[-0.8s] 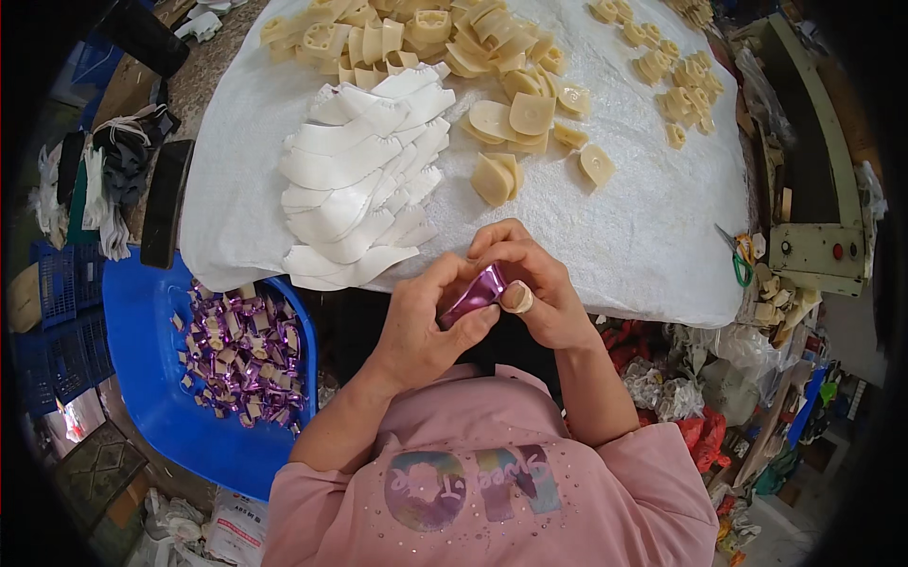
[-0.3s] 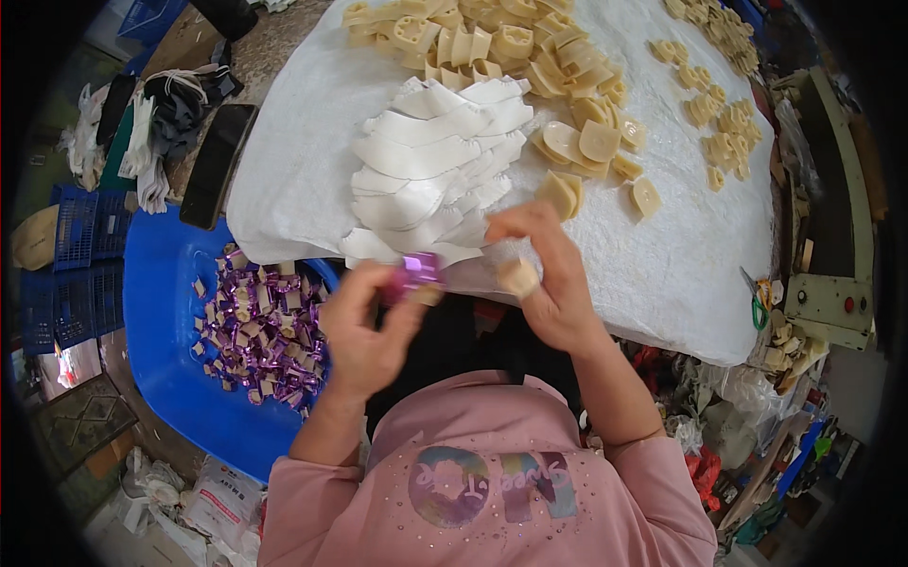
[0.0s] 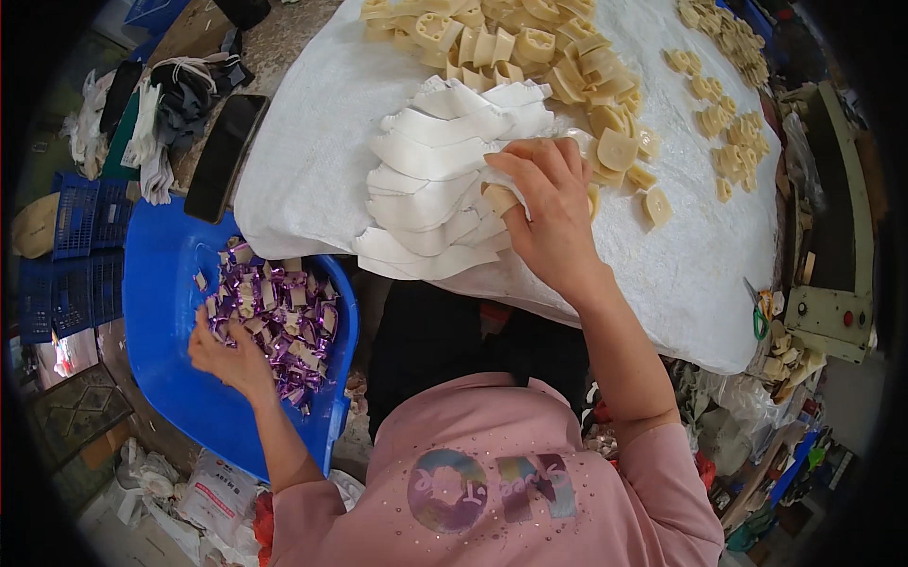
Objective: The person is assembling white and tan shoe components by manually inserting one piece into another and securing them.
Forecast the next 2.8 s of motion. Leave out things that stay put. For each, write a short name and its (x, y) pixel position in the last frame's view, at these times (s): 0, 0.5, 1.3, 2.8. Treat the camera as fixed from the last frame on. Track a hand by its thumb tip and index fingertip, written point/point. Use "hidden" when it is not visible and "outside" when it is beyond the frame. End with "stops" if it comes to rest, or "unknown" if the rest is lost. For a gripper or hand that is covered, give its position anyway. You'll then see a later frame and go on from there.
white curved strip with purple foil side: hidden hidden (599, 232) (561, 230)
tan plastic heel block: (570, 202) (570, 202) (570, 202) (630, 211)
left hand: (225, 321)/(206, 309) (391, 192)/(348, 133) (447, 215)/(433, 148) (557, 238)/(574, 213)
right hand: (501, 199)/(487, 164) (417, 155)/(388, 133) (613, 230)/(625, 217) (619, 222)/(633, 206)

